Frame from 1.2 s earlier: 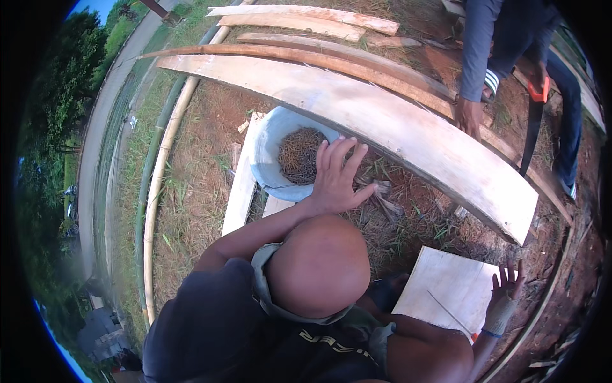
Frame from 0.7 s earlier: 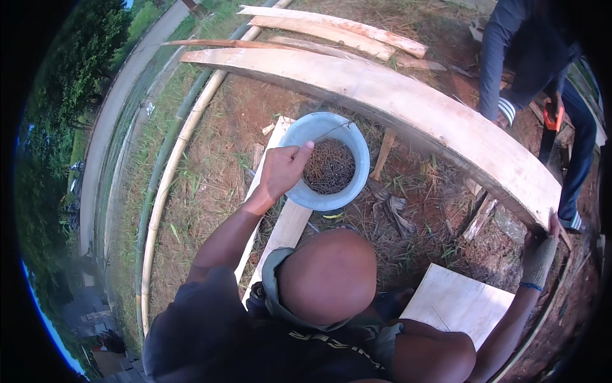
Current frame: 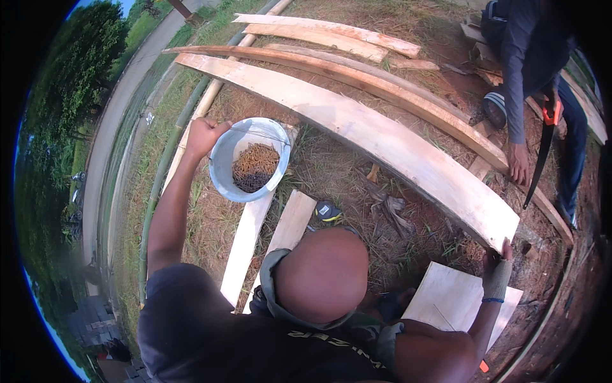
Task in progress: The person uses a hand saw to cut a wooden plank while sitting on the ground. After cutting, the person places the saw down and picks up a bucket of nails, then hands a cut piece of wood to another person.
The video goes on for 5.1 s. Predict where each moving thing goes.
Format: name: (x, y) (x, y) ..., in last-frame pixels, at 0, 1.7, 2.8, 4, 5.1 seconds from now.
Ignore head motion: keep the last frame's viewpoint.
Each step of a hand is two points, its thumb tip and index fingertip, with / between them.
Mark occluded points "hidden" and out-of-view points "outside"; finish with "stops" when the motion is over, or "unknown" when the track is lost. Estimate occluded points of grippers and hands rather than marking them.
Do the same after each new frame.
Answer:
light blue bucket of nails: (251, 160) (246, 147) stops
long wide wooden plank with dark pointed tip: (368, 129) (351, 140) (362, 153) (401, 224) (404, 228)
hand saw with orange handle: (471, 350) (471, 350) (459, 345) (497, 354) (469, 343)
left hand: (226, 122)/(211, 139) (433, 228)/(457, 195) (416, 235)/(464, 203) (453, 310)/(488, 283) (455, 312)/(490, 294)
right hand: (511, 240)/(503, 236) (469, 236)/(464, 243) (455, 375)/(465, 372) (457, 379)/(464, 375) (431, 369)/(432, 371)

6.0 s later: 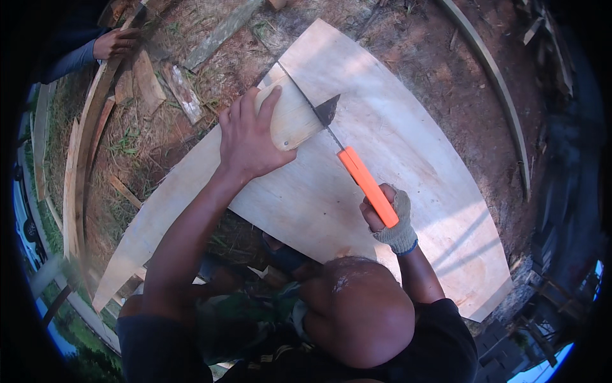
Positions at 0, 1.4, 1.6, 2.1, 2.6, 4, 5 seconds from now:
long wide wooden plank with dark pointed tip: (191, 177) (200, 162) (200, 160) (198, 161) (199, 173) (191, 170) (202, 145)
hand saw with orange handle: (339, 146) (343, 160) (329, 156) (352, 190) (354, 148) (368, 177) (307, 121)
left hand: (287, 146)/(277, 86) (282, 146)/(276, 85) (276, 147)/(268, 87) (277, 148)/(270, 88) (293, 149)/(280, 89) (279, 142)/(264, 86) (273, 143)/(265, 83)
right hand: (366, 205)/(369, 201) (366, 223)/(368, 218) (359, 223)/(362, 217) (385, 248)/(384, 239) (370, 210)/(369, 205) (387, 231)/(383, 223) (338, 192)/(339, 181)

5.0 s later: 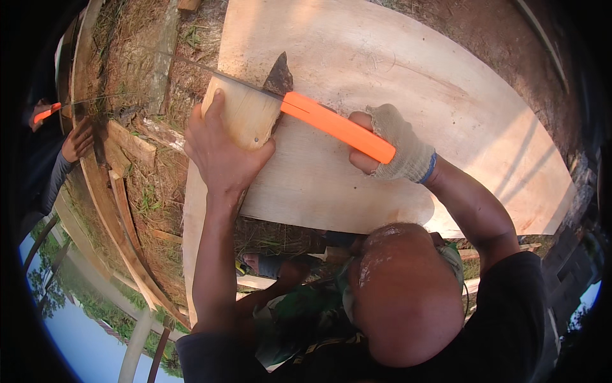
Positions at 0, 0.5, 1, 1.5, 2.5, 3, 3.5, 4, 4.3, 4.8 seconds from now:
long wide wooden plank with dark pointed tip: (197, 187) (197, 189) (193, 191) (196, 190) (194, 193) (193, 191) (192, 189) (180, 282) (180, 282) (200, 208)
hand saw with orange handle: (285, 99) (315, 112) (363, 144) (316, 109) (351, 135) (350, 137) (296, 108) (325, 93) (312, 98) (353, 138)
left hand: (265, 138)/(217, 90) (257, 137)/(210, 92) (260, 135)/(208, 88) (263, 133)/(215, 86) (258, 133)/(207, 90) (253, 140)/(203, 98) (254, 134)/(205, 91) outside/(363, 318) (270, 163)/(191, 113) (258, 145)/(199, 97)
right hand: (357, 158)/(353, 145) (388, 164)/(391, 157) (428, 184)/(426, 183) (387, 168)/(383, 161) (417, 187)/(410, 184) (411, 187)/(417, 188) (373, 164)/(377, 153) (390, 156)/(390, 149) (380, 161)/(384, 152) (406, 198)/(416, 195)

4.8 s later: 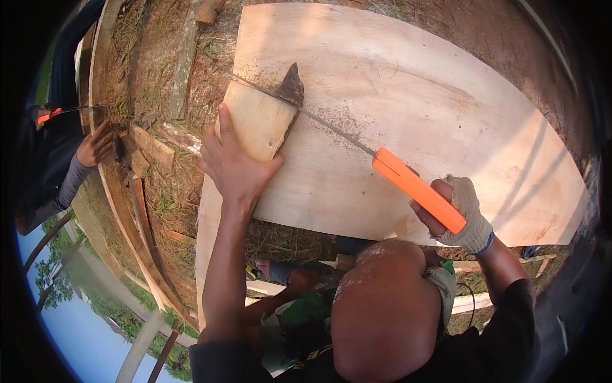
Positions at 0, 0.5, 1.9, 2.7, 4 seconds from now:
long wide wooden plank with dark pointed tip: (211, 199) (214, 194) (216, 189) (210, 191) (215, 186)
hand saw with orange handle: (361, 146) (301, 105) (367, 163) (370, 153) (291, 107)
right hand: (411, 206)/(421, 203) (368, 169)/(372, 165) (426, 207)/(431, 211) (426, 198)/(429, 199) (367, 167)/(371, 160)

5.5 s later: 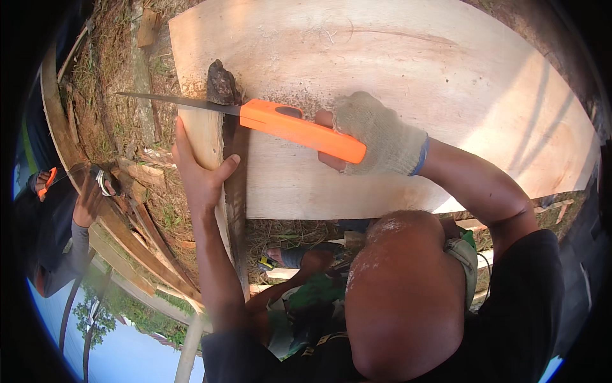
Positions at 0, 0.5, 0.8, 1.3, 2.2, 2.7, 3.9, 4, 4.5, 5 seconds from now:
long wide wooden plank with dark pointed tip: (226, 199) (227, 206) (223, 202) (223, 208) (224, 206) (231, 209) (199, 217) stops
hand saw with orange handle: (241, 111) (295, 115) (220, 101) (282, 119) (325, 127) (239, 99) (307, 115) (337, 123) (246, 106) (312, 115)
left hand: (235, 158)/(178, 117) (236, 157)/(173, 124) (235, 153)/(176, 117) (232, 161)/(175, 124) (237, 158)/(174, 125) (243, 149)/(177, 118) (246, 158)/(178, 128) (248, 154)/(177, 125) (246, 157)/(178, 126) (243, 158)/(175, 130)
right hand: (342, 143)/(345, 133) (369, 148)/(358, 138) (320, 138)/(324, 128) (365, 159)/(371, 150) (386, 170)/(390, 164) (325, 136)/(325, 131) (394, 152)/(380, 145) (401, 163)/(384, 155) (341, 135)/(339, 135) (401, 160)/(397, 156)

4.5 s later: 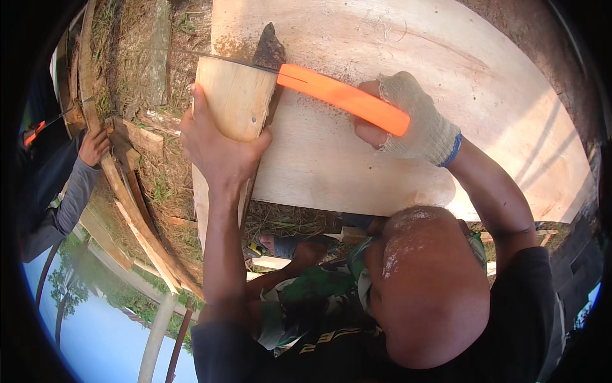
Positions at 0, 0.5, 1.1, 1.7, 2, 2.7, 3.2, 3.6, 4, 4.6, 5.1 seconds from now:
long wide wooden plank with dark pointed tip: (202, 187) (200, 190) (200, 187) (199, 189) (206, 186) (201, 188) (203, 188) (205, 189) (205, 187) (195, 190) (177, 178)
hand saw with orange handle: (279, 73) (345, 97) (273, 69) (389, 114) (368, 109) (332, 90) (376, 116) (346, 98) (342, 95) (367, 107) (346, 88)
left hand: (261, 129)/(193, 83) (258, 129)/(189, 87) (261, 124)/(193, 80) (256, 124)/(185, 83) (264, 128)/(193, 86) (261, 129)/(190, 86) (264, 125)/(189, 86) (259, 125)/(186, 86) (260, 124)/(189, 85) (254, 127)/(186, 84) (229, 111)/(162, 77)
right hand: (374, 123)/(372, 121) (426, 158)/(423, 153) (376, 133)/(380, 129) (449, 168)/(449, 165) (432, 161)/(433, 155) (420, 172)/(421, 164) (442, 173)/(438, 168) (425, 163)/(418, 154) (412, 153)/(414, 148) (442, 167)/(448, 164) (420, 144)/(425, 142)

